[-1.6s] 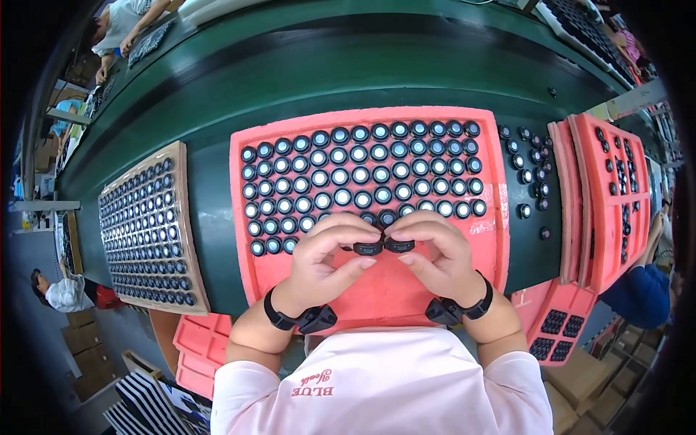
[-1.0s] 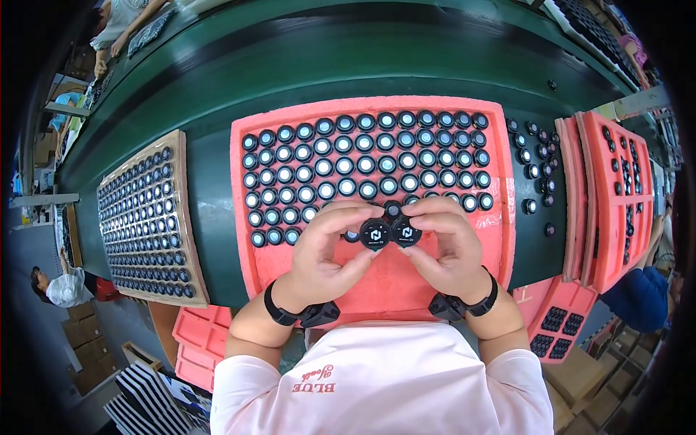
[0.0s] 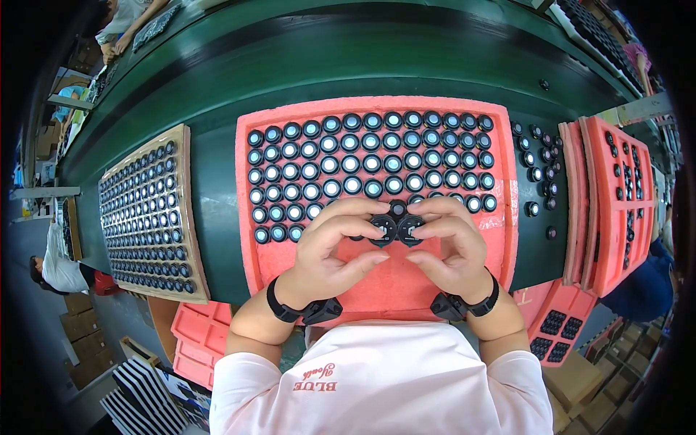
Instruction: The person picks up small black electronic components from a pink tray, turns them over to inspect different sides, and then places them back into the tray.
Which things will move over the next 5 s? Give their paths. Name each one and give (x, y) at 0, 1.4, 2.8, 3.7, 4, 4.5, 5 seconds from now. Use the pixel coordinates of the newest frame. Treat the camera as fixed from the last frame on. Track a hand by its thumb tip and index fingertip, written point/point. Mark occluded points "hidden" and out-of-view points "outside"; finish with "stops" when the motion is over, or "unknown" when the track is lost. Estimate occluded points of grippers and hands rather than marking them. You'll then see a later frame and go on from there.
round black component: (381, 229) (360, 218) (351, 216) (393, 220) (418, 242) (422, 237) (425, 234)
round black component: (411, 229) (394, 218) (399, 215) (459, 196) (449, 236) (441, 230) (438, 225)
left hand: (381, 249)/(380, 229) (349, 229)/(346, 209) (342, 222)/(341, 200) (381, 227)/(392, 201) (410, 248)/(418, 236) (408, 240)/(417, 220) (404, 245)/(408, 226)
right hand: (410, 252)/(415, 233) (393, 237)/(395, 211) (392, 229)/(398, 207) (458, 212)/(459, 183) (450, 241)/(453, 224) (448, 241)/(447, 222) (456, 205)/(458, 186)

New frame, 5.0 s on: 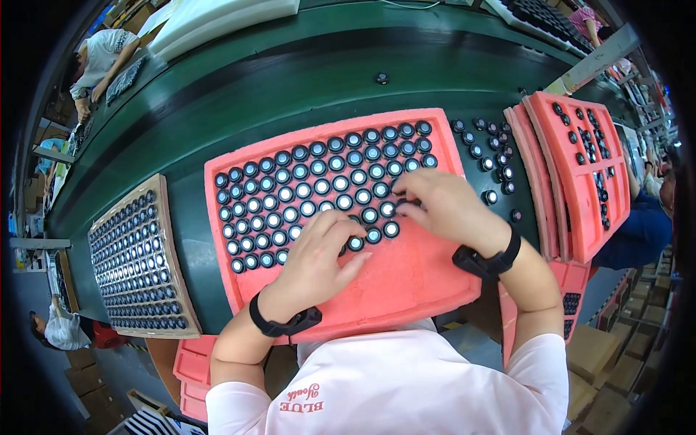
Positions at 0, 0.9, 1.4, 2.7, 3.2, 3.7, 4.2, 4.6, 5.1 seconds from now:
round black component: (382, 78) (352, 77) (361, 173) (354, 216) (356, 221) (349, 233) (343, 239) (345, 240) (348, 244)
left hand: (361, 254)/(359, 236) (303, 243)/(302, 239) (305, 231)/(303, 226) (297, 228)/(295, 229) (313, 240)/(310, 236) (348, 254)/(341, 226) (348, 259)/(343, 224) (347, 256)/(346, 225) (357, 263)/(347, 228)
right hand: (405, 209)/(402, 191) (356, 86)/(357, 73) (348, 188)/(343, 159) (352, 231)/(346, 211) (358, 233)/(352, 215) (358, 247)/(349, 229) (363, 244)/(355, 221) (359, 253)/(352, 231) (359, 246)/(348, 239)

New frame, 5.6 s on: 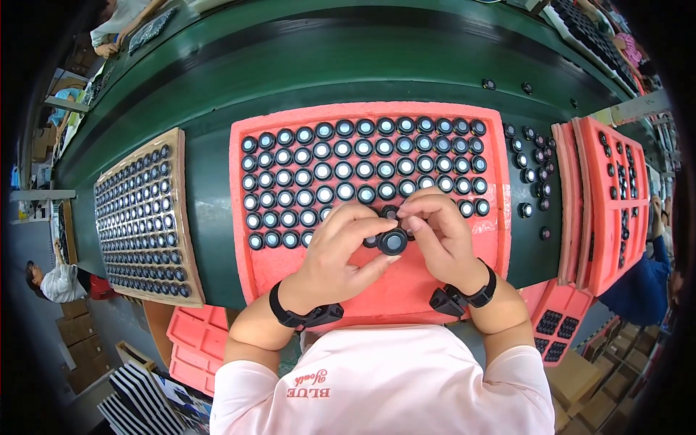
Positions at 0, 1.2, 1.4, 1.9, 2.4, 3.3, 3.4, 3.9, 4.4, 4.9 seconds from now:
round black component: (393, 241) (452, 236) (449, 229) (449, 230) (449, 230) hidden hidden hidden hidden hidden
round black component: (488, 84) (488, 84) (488, 84) (488, 84) (440, 74) (400, 175) (387, 223) (362, 239) (359, 237) (354, 228)
round black component: (526, 88) (526, 88) (526, 88) (526, 88) (477, 75) (423, 194) (414, 203) (406, 231) (410, 242) (408, 231)
left hand: (391, 256)/(391, 225) (409, 272)/(418, 255) (410, 273)/(419, 256) (440, 194)/(441, 173) (431, 78)/(424, 70) (375, 160)/(376, 145) (366, 202)/(367, 182) (372, 245)/(370, 224) (371, 249)/(374, 230) (371, 251)/(369, 218)
right hand: (408, 224)/(405, 205) (456, 246)/(461, 229) (451, 244)/(456, 227) (507, 132)/(512, 123) (477, 80)/(487, 72) (440, 229)/(439, 194) (416, 234)/(417, 206) (399, 244)/(396, 222) (394, 251)/(394, 229) (401, 250)/(399, 228)

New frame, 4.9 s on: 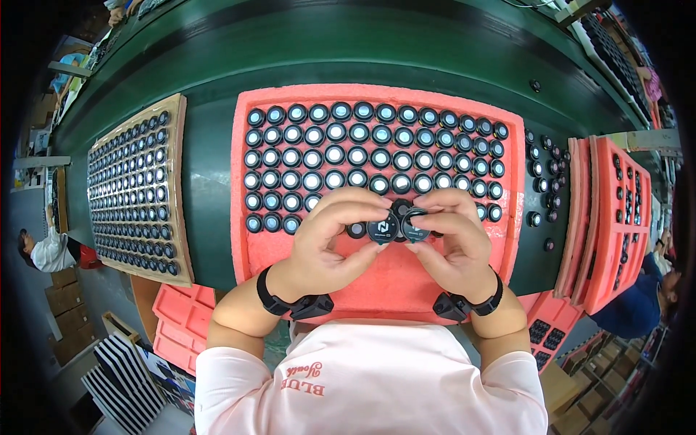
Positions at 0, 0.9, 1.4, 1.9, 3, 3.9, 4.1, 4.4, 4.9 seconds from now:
round black component: (382, 227) (379, 227) (377, 232) (379, 223) (375, 222) (449, 239) (472, 244) (474, 239) (476, 231)
round black component: (414, 225) (413, 227) (417, 232) (412, 224) (414, 225) (506, 228) (506, 242) (495, 237) (491, 232)
left hand: (379, 245)/(383, 210) (385, 242)/(386, 210) (377, 243)/(385, 221) (377, 245)/(384, 221) (379, 235)/(386, 210) (445, 247)/(453, 232) (469, 249)/(474, 238) (471, 243)/(484, 230) (466, 235)/(480, 218)
right hand: (410, 247)/(414, 224) (411, 239)/(417, 213) (410, 241)/(409, 218) (406, 245)/(404, 216) (408, 238)/(406, 215) (503, 234)/(511, 217) (506, 246)/(512, 233) (496, 244)/(503, 230) (498, 236)/(508, 220)

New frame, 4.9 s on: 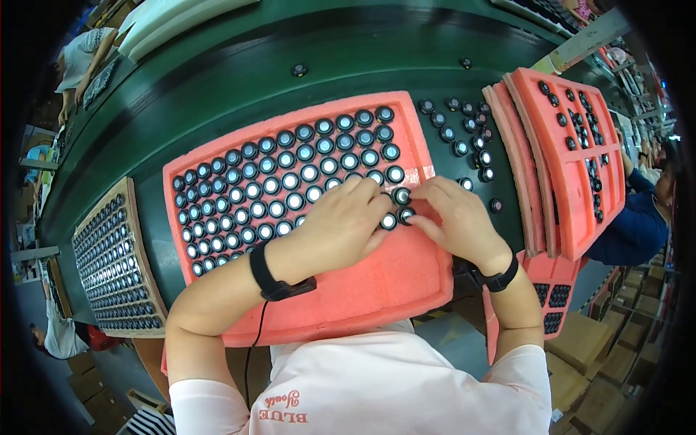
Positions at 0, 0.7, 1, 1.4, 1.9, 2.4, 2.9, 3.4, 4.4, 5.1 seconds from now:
round black component: (299, 70) (281, 72) (270, 77) (245, 91) (225, 236) (248, 236) (250, 239) (247, 237) (258, 248) (253, 239)
round black component: (465, 63) (453, 61) (451, 60) (395, 62) (267, 231) (285, 225) (284, 232) (276, 230) (283, 240) (284, 234)
left hand: (378, 227)/(384, 207) (281, 79)/(278, 72) (283, 84)/(279, 73) (267, 102)/(257, 82) (264, 243)/(250, 213) (274, 247)/(268, 222) (275, 249)/(269, 226) (271, 256)/(257, 226) (269, 256)/(264, 232) (273, 256)/(263, 239)
right hand: (419, 218)/(421, 197) (451, 63)/(462, 58) (449, 63)/(458, 57) (404, 75)/(403, 53) (300, 232)/(296, 200) (306, 237)/(299, 216) (301, 249)/(294, 225) (298, 255)/(292, 227) (301, 252)/(292, 231) (301, 253)/(286, 232)

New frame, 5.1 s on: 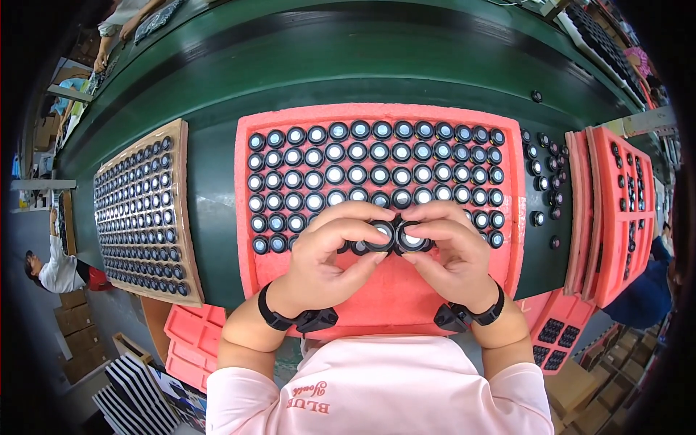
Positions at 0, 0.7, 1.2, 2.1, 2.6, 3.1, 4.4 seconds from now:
round black component: (378, 235) (380, 240) (315, 254) (270, 269) (268, 260) stops
round black component: (412, 236) (414, 235) (394, 249) (287, 269) (286, 260) stops
large pink foam tray: (378, 211) (378, 211) (378, 211) (378, 211) (378, 211) (380, 218) (397, 205)
left hand: (379, 253)/(384, 236) (384, 251)/(387, 228) (309, 261)/(310, 241) (270, 277)/(262, 263) (261, 276)/(252, 261) (257, 258)/(241, 218) (390, 76)/(386, 59)
right hand: (406, 255)/(406, 232) (408, 250)/(409, 226) (395, 256)/(394, 233) (301, 271)/(296, 266) (331, 269)/(323, 255) (518, 253)/(531, 220) (568, 121)/(571, 115)

